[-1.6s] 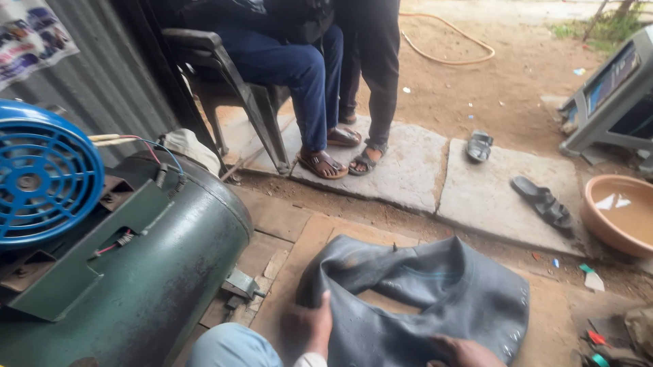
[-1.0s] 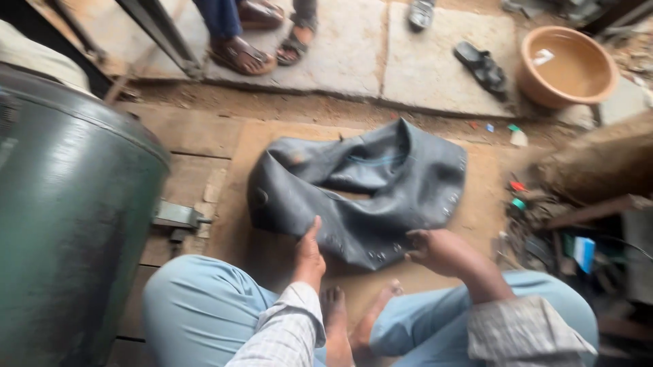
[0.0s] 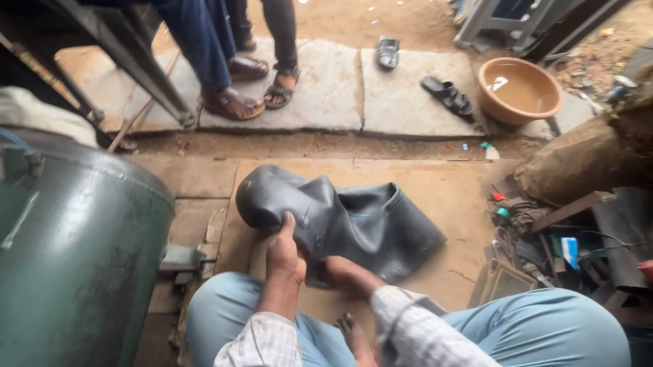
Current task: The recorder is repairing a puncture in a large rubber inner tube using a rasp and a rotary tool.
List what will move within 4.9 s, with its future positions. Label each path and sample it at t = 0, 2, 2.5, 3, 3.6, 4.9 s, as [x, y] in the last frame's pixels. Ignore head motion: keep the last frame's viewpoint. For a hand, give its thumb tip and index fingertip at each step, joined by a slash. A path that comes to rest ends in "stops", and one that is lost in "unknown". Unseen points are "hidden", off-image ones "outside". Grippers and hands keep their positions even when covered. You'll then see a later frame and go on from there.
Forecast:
black rubber inner tube: [337, 222] [312, 115] [313, 145] [350, 186] [380, 184] [352, 198]
left hand: [288, 213]/[303, 210] [287, 99]/[302, 110] [354, 113]/[358, 133] [345, 135]/[348, 159] [380, 79]/[402, 91] [257, 192]/[278, 187]

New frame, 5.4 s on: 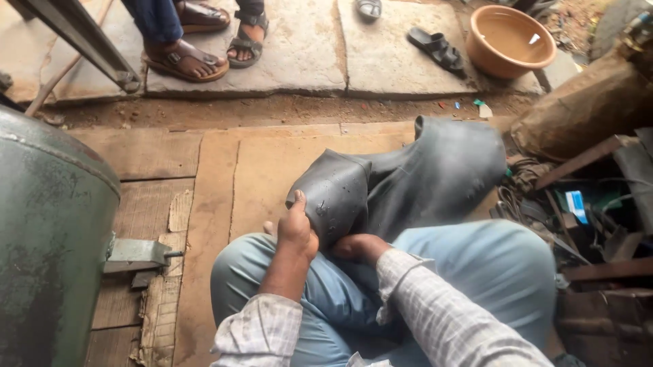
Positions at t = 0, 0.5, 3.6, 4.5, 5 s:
black rubber inner tube: [398, 189] [395, 168] [367, 195] [393, 175] [376, 171]
long metal rasp: hidden hidden hidden [331, 200] [343, 237]
left hand: [295, 192]/[307, 193] [287, 194]/[267, 192] [283, 252]/[292, 247] [324, 229]/[319, 209] [319, 226]/[319, 215]
right hand: [336, 255]/[342, 252] [333, 171]/[331, 159] [527, 270]/[529, 274] [364, 230]/[356, 231] [375, 271]/[363, 256]

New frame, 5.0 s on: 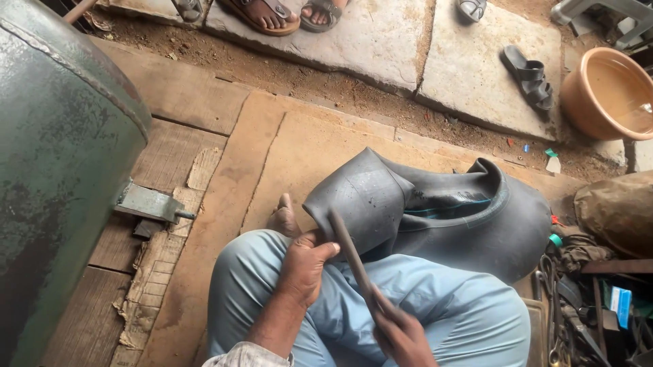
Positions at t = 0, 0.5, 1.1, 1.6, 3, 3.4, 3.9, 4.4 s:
long metal rasp: [354, 260] [354, 269] [335, 220] [335, 220] [349, 268] [348, 229] [345, 225] [344, 231]
right hand: [376, 313]/[368, 288] [373, 324]/[368, 300] [354, 276]/[350, 253] [352, 277]/[347, 256] [370, 319]/[368, 295] [372, 284]/[364, 265] [372, 285]/[366, 261] [365, 283]/[361, 263]

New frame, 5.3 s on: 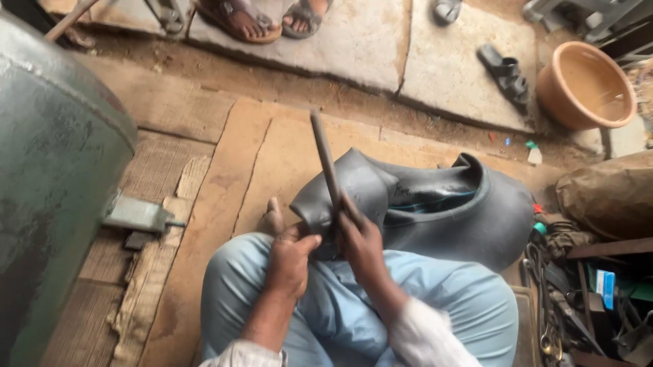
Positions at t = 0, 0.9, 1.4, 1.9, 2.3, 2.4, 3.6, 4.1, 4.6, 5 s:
long metal rasp: [328, 168] [320, 198] [318, 205] [319, 208] [342, 265] [327, 218] [321, 176] [314, 176] [321, 172] [333, 234]
right hand: [342, 227]/[337, 212] [338, 250]/[336, 229] [338, 255]/[336, 235] [341, 261]/[337, 247] [366, 306]/[360, 285] [346, 270]/[342, 249] [339, 233]/[337, 213] [333, 234]/[332, 212] [335, 232]/[334, 211] [351, 283]/[349, 260]

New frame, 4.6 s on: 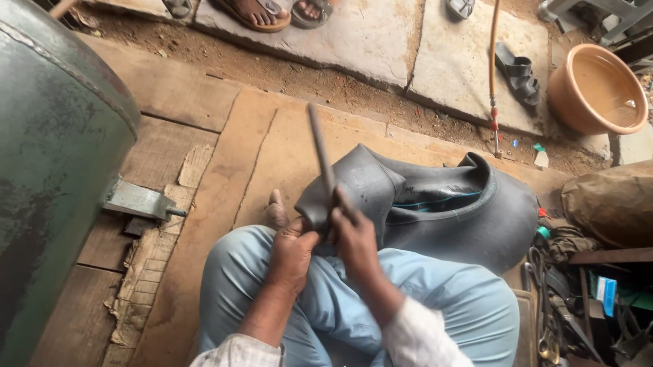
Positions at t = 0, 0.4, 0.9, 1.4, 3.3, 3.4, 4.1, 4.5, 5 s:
black rubber inner tube: [414, 206] [416, 201] [416, 202] [417, 200] hidden hidden [426, 215] [416, 207] [413, 206]
long metal rasp: [324, 161] [335, 225] [334, 239] [343, 257] [338, 230] [353, 229] [354, 205] [349, 255] [344, 235]
right hand: [337, 223]/[336, 202] [352, 275]/[350, 251] [355, 286]/[352, 261] [362, 299]/[357, 275] [388, 307]/[396, 292] [378, 301]/[385, 286] [378, 266]/[366, 253] [379, 308]/[371, 286] [372, 284]/[367, 261]

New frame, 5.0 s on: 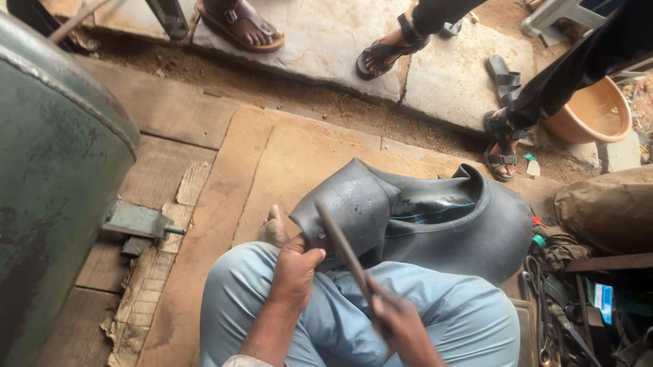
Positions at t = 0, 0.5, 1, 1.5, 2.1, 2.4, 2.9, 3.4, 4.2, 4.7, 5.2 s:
long metal rasp: [343, 250] [340, 227] [332, 203] [328, 184] [341, 232] [322, 220] [329, 249] [339, 269] [328, 179] [317, 182] [314, 192]
right hand: [373, 299]/[366, 276] [367, 280]/[362, 259] [354, 257]/[351, 235] [348, 240]/[346, 220] [368, 290]/[365, 267] [346, 277]/[344, 255] [355, 303]/[350, 280] [362, 318]/[358, 295] [342, 240]/[341, 218] [338, 242]/[337, 220] [334, 248]/[333, 227]

